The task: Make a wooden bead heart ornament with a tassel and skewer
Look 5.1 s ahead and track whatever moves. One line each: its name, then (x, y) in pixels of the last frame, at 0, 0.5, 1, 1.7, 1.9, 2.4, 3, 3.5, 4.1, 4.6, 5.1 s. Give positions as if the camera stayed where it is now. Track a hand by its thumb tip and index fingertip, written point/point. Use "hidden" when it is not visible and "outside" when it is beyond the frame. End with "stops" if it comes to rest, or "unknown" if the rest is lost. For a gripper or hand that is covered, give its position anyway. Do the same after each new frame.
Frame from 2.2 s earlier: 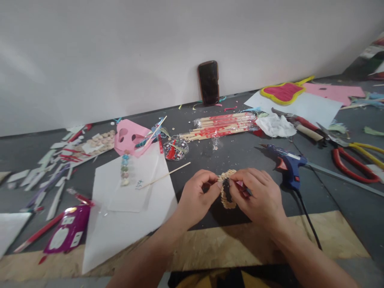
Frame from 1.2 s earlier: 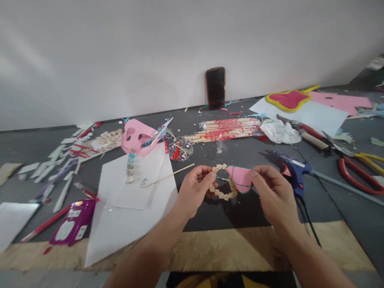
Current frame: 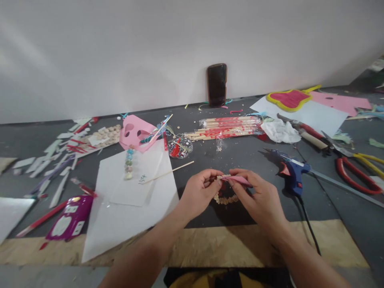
wooden bead heart frame: (227, 190) (228, 192) (226, 185) (205, 196) (204, 197) (205, 198) (209, 207) (208, 209) stops
small pink heart cutout: (238, 180) (241, 178) (261, 165) (262, 175) (265, 189) (258, 209) (227, 161) stops
pale green tassel: hidden hidden (238, 182) (238, 182) (238, 182) (238, 182) (238, 182) (238, 182) (238, 182) (238, 182) (229, 177)
left hand: (225, 181)/(225, 177) (226, 182)/(226, 179) (220, 173)/(218, 172) (205, 207)/(205, 198) (185, 186)/(193, 175) (205, 211)/(204, 174) (193, 215)/(202, 210) (201, 218)/(206, 214) (205, 222)/(200, 183) (202, 197)/(203, 193) (205, 196)/(204, 193)
right hand: (233, 180)/(231, 178) (237, 176)/(236, 174) (260, 162)/(254, 160) (265, 178)/(273, 191) (267, 194)/(285, 208) (259, 210)/(275, 224) (234, 156)/(233, 144) (243, 185)/(236, 176) (222, 214)/(223, 195) (235, 200)/(225, 193) (230, 179)/(227, 173)

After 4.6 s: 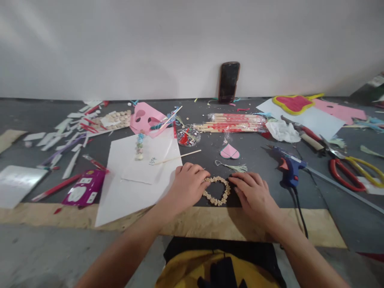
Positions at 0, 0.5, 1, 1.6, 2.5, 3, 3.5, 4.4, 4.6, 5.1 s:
wooden bead heart frame: (216, 190) (217, 190) (216, 180) (222, 173) (221, 172) (221, 172) (221, 172) (225, 175) (227, 163) (225, 158)
small pink heart cutout: (229, 152) (229, 152) (229, 152) (229, 152) (229, 151) (225, 139) (217, 143) (219, 154) (225, 152) (224, 154)
pale green tassel: (239, 168) (234, 166) (247, 176) (246, 199) (256, 202) stops
left hand: (209, 181)/(209, 178) (211, 180)/(210, 178) (210, 173)/(209, 171) (216, 164)/(214, 166) (215, 164)/(214, 161) (206, 156)/(206, 154) (213, 164)/(210, 160) (219, 166)/(217, 167) (222, 156)/(220, 155) (213, 146)/(217, 148)
right hand: (238, 186)/(229, 180) (235, 167)/(232, 163) (249, 175)/(248, 178) (252, 192)/(246, 187) (237, 152)/(234, 155) (226, 133)/(227, 137) (223, 131)/(218, 133) (224, 150)/(225, 153) (239, 146)/(234, 149) (238, 155)/(234, 153)

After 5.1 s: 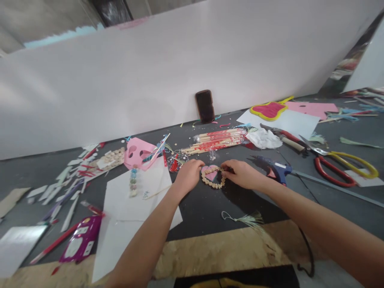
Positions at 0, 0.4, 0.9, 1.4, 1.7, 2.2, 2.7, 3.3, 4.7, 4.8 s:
pale green tassel: (250, 219) (250, 219) (250, 219) (250, 219) (250, 219) (250, 219) (250, 219) (233, 218) (229, 219) (229, 219)
left hand: (200, 167)/(205, 167) (202, 167)/(205, 165) (204, 167)/(206, 168) (195, 170)/(203, 167) (195, 173)/(199, 172) (199, 185)/(203, 185) (199, 186)/(202, 185) (206, 189)/(199, 199) (219, 215)/(218, 218) (219, 215)/(219, 218)
right hand: (224, 171)/(221, 169) (223, 189)/(219, 163) (220, 190)/(218, 162) (217, 190)/(216, 163) (216, 188)/(215, 162) (215, 188)/(215, 161) (221, 183)/(219, 166) (233, 216)/(231, 218) (226, 219)/(222, 223) (226, 218)/(223, 223)

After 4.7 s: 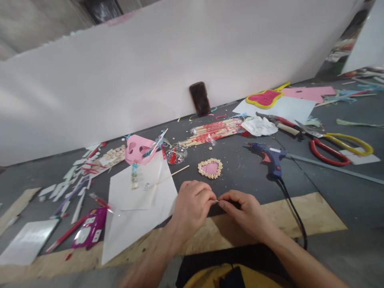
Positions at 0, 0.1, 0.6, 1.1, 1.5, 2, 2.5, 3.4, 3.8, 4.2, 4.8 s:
pale green tassel: (224, 202) (224, 202) (235, 186) (235, 194) (226, 191) (227, 190) (226, 191) (226, 192) (227, 193) (228, 197) (230, 191)
left hand: (215, 198)/(214, 201) (214, 198)/(215, 201) (213, 180)/(213, 173) (215, 173)/(216, 169) (214, 169)/(216, 166) (213, 168)/(215, 165) (214, 169)/(216, 166) (214, 162)/(213, 171) (216, 164)/(213, 172) (216, 166)/(215, 171) (215, 168)/(215, 173)
right hand: (221, 200)/(218, 205) (222, 200)/(219, 205) (229, 181)/(227, 185) (227, 176)/(226, 179) (219, 169)/(218, 173) (215, 169)/(216, 173) (217, 168)/(218, 172) (216, 171)/(217, 171) (216, 172)/(217, 172) (217, 182)/(216, 181) (225, 187)/(221, 191)

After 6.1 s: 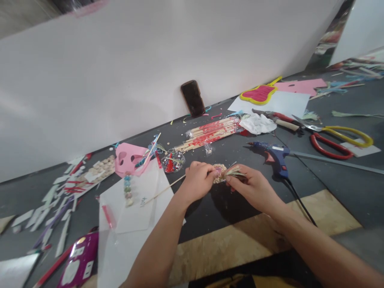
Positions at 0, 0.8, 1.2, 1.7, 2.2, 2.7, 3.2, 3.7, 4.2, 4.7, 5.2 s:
small pink heart cutout: (218, 172) (221, 177) (222, 180) stops
pale green tassel: (235, 173) (236, 168) (235, 171) (240, 170) (223, 157) (222, 160) (219, 160) (210, 167) (210, 166) (207, 164) (206, 163)
left hand: (219, 171)/(217, 179) (221, 182)/(223, 173) (221, 176)/(222, 171) (221, 177)/(222, 170) (222, 180)/(221, 162) (224, 179)/(220, 174) (223, 179)/(220, 175) (222, 178)/(222, 171) (221, 175)/(222, 170) (216, 164)/(219, 167) (213, 163)/(216, 164)
right hand: (227, 176)/(225, 179) (226, 172)/(227, 174) (228, 177)/(226, 180) (234, 175)/(234, 179) (223, 162)/(224, 166) (233, 168)/(233, 172) (222, 178)/(221, 178) (222, 182)/(225, 187) (226, 173)/(228, 182) (227, 173)/(229, 181) (222, 177)/(222, 181)

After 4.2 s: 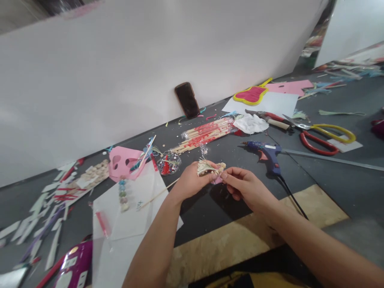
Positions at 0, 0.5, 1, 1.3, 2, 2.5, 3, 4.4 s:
pale green tassel: (205, 166) (202, 164) (201, 163) (201, 169) (202, 170) (207, 177) (210, 180) (234, 180)
left hand: (217, 175)/(218, 170) (212, 164)/(214, 167) (208, 163)/(211, 164) (210, 171)/(213, 171) (213, 174)/(214, 171) (215, 179)/(219, 177) (220, 180)/(222, 178) (221, 196)/(225, 193)
right hand: (221, 173)/(224, 181) (222, 173)/(225, 180) (218, 176)/(218, 181) (219, 176)/(218, 180) (216, 181)/(214, 182) (221, 187)/(218, 189) (222, 185)/(221, 186) (229, 179)/(225, 181)

